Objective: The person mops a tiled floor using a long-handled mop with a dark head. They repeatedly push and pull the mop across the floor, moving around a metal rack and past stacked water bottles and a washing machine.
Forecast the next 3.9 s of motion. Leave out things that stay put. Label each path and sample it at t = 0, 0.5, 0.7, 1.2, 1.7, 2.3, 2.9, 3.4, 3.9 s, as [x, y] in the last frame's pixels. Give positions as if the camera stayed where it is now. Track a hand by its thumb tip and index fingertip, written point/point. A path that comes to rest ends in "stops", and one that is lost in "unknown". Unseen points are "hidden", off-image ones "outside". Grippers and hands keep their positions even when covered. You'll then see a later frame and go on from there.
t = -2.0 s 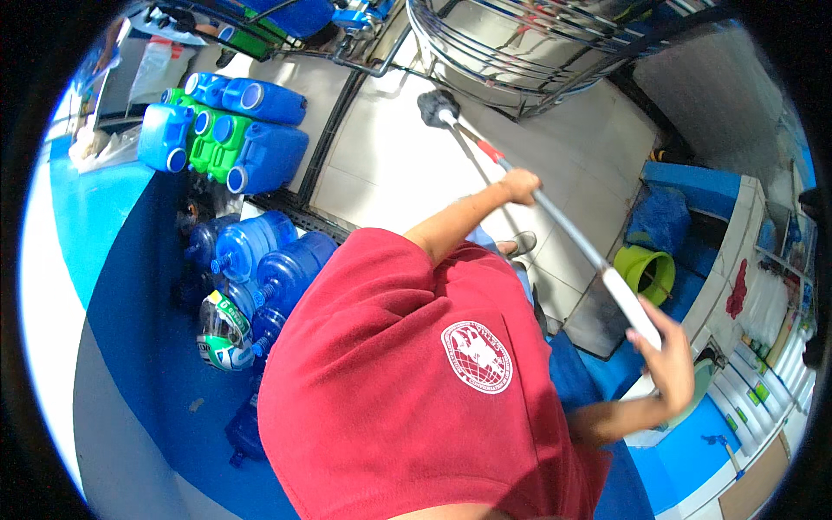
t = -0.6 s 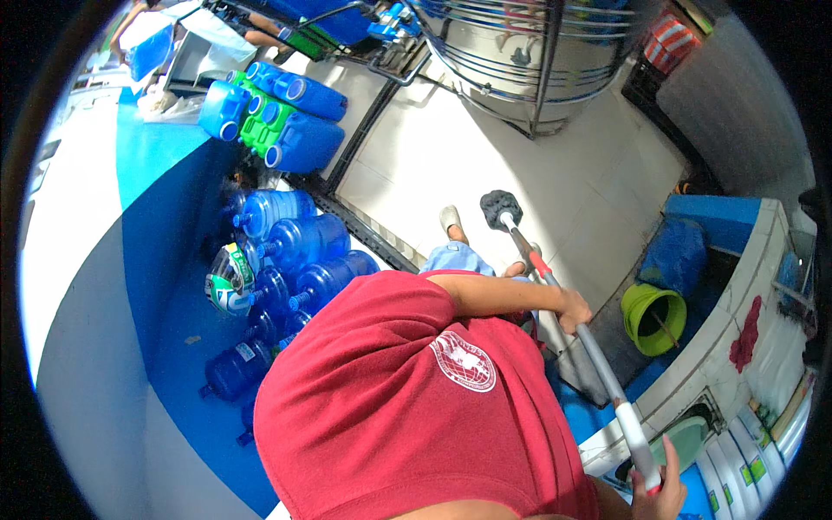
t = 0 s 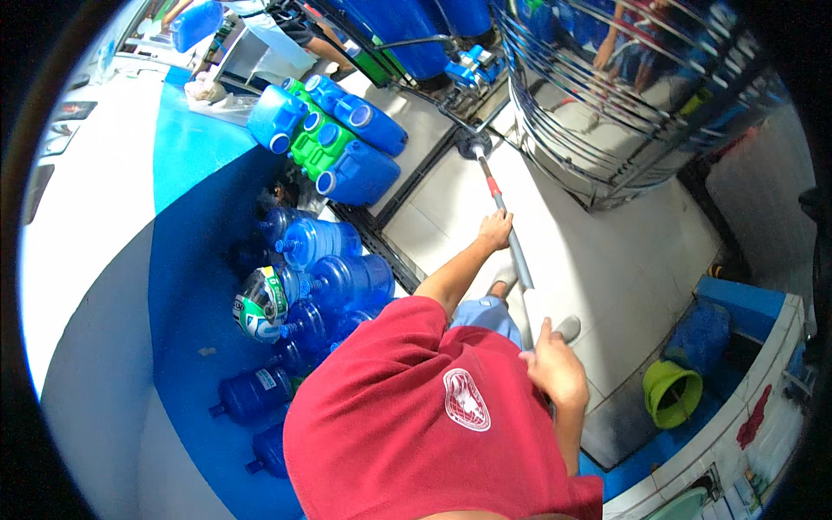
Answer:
long-handled mop with dark head: [510, 237] [533, 252] [578, 318] [627, 471] [647, 468] [622, 383] [466, 236] [603, 369] [664, 432]
left hand: [508, 241]/[508, 221] [539, 240]/[524, 232] [572, 298]/[555, 289] [614, 445]/[612, 434] [632, 448]/[642, 442] [606, 365]/[615, 355] [477, 226]/[476, 211] [592, 338]/[593, 337] [654, 401]/[662, 393]
right hand: [527, 358]/[551, 324] [557, 381]/[573, 344] [604, 416]/[608, 413] outside outside [656, 503]/[646, 498] [443, 319]/[452, 315] [578, 468]/[588, 473] [661, 496]/[657, 496]

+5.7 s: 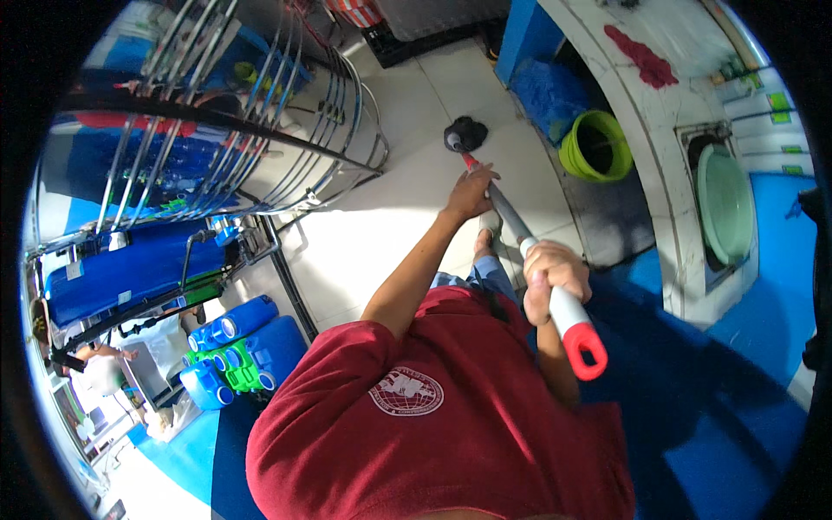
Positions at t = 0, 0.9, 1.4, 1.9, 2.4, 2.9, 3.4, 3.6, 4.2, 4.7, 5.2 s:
long-handled mop with dark head: [498, 200] [498, 86] [527, 49] [500, 69] [494, 70] [610, 152] [610, 219] [541, 233] [338, 335] [349, 275] [497, 223]
left hand: [492, 202]/[498, 180] [493, 96]/[494, 83] [532, 93]/[527, 83] [504, 109]/[504, 99] [497, 88]/[488, 86] [587, 170]/[588, 151] [588, 224]/[581, 217] [529, 229]/[522, 225] [355, 292]/[351, 295] [368, 262]/[346, 251] [492, 215]/[484, 209]
right hand: [536, 274]/[547, 283] [510, 95]/[516, 101] [580, 15]/[591, 25] [534, 53]/[553, 63] [532, 81]/[538, 90] [718, 189]/[712, 195] [726, 246]/[720, 238] [662, 269]/[659, 250] [350, 414]/[352, 404] [368, 307]/[380, 308] [642, 217]/[643, 215]

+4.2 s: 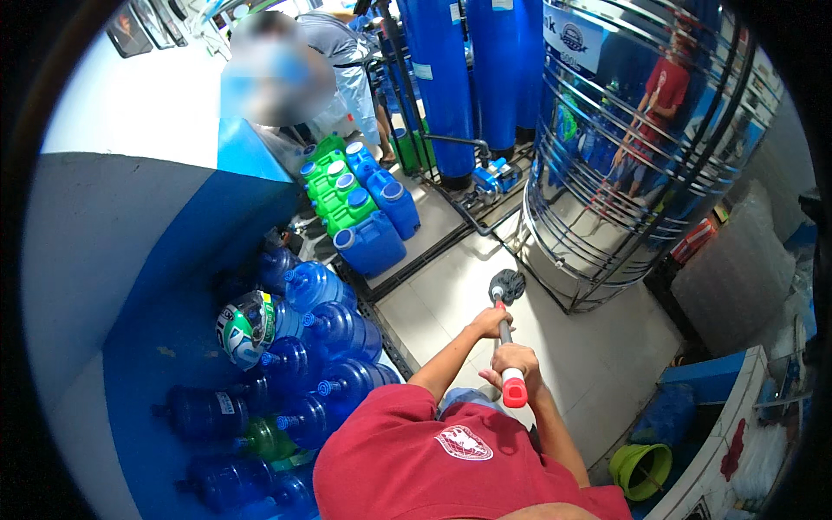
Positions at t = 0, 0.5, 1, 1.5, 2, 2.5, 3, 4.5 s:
long-handled mop with dark head: [504, 331] [551, 327] [629, 422] [634, 466] [523, 325] [486, 303] [594, 400] [546, 297]
left hand: [514, 331]/[506, 327] [537, 334]/[539, 311] [600, 418]/[599, 410] [601, 459]/[598, 452] [509, 333]/[503, 312] [498, 302]/[493, 302] [572, 401]/[574, 399] [542, 299]/[537, 296]
right hand: [483, 375]/[503, 375] [578, 360]/[580, 370] [707, 476]/[705, 477] outside [595, 363]/[595, 372] [512, 339]/[517, 342] [674, 465]/[656, 469] [573, 365]/[575, 359]

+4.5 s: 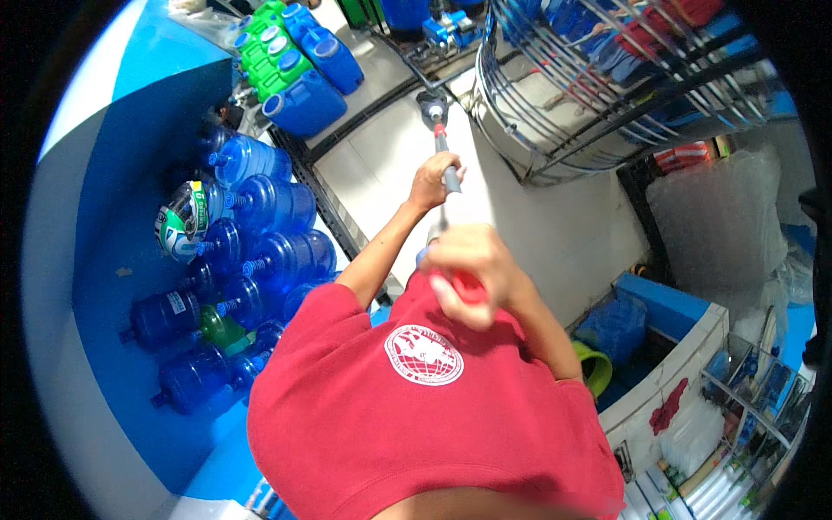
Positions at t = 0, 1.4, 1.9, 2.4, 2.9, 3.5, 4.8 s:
long-handled mop with dark head: [450, 177] [462, 157] [510, 227] [636, 388] [580, 332] [369, 253] [568, 422]
left hand: [464, 172]/[457, 168] [475, 163]/[465, 159] [509, 214]/[500, 205] [617, 379]/[617, 366] [552, 316]/[552, 309] [362, 239]/[363, 226] [552, 405]/[552, 397]
right hand: [445, 283]/[450, 275] [471, 236]/[463, 225] [554, 334]/[543, 323] [724, 466]/[725, 453] [701, 410]/[686, 401] [417, 340]/[399, 336] [660, 501]/[658, 500]

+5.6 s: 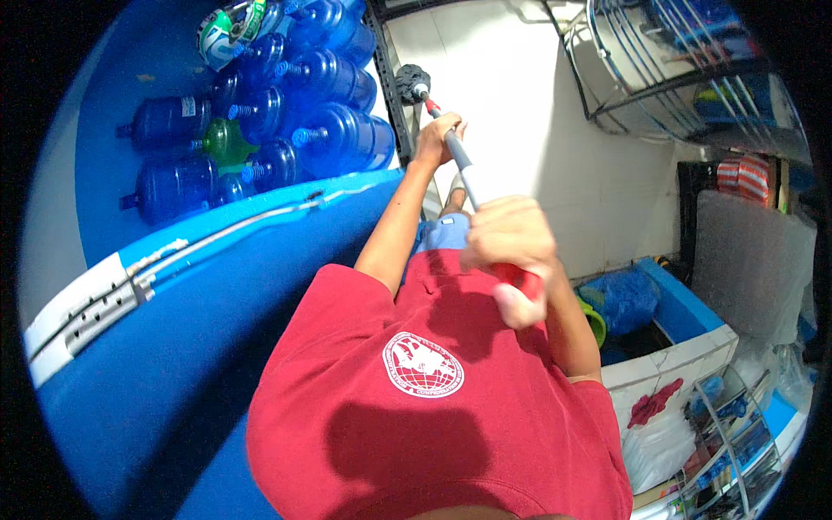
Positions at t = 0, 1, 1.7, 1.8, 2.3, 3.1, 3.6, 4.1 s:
long-handled mop with dark head: [455, 147] [576, 147] [593, 131] [587, 120] [554, 157] [528, 228] [523, 142] [541, 252]
left hand: [465, 127]/[457, 130] [563, 181]/[566, 173] [560, 143]/[560, 134] [550, 128]/[546, 121] [540, 146]/[538, 149] [507, 215]/[506, 219] [505, 138]/[501, 141] [520, 230]/[515, 232]
right hand: [494, 295]/[485, 272] [810, 280]/[770, 271] [793, 251]/[771, 241] [781, 199]/[755, 206] unknown

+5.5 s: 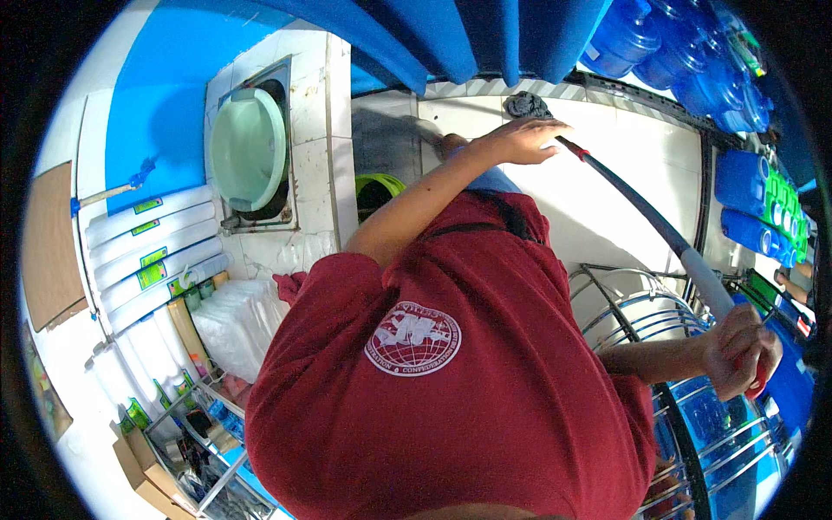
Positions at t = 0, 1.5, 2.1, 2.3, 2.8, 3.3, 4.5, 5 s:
long-handled mop with dark head: [611, 178] [560, 104] [568, 99] [558, 102] [557, 91] [612, 144] [560, 214] [489, 238]
left hand: [560, 153]/[575, 129] [583, 138]/[583, 135] [586, 130]/[585, 127] [580, 126]/[579, 125] [579, 89]/[575, 97] [610, 124]/[607, 120] [559, 171]/[555, 177] [479, 180]/[475, 179]
right hand: [754, 360]/[770, 330] [776, 205]/[766, 149] [764, 127]/[769, 125] [754, 134]/[745, 121] unknown

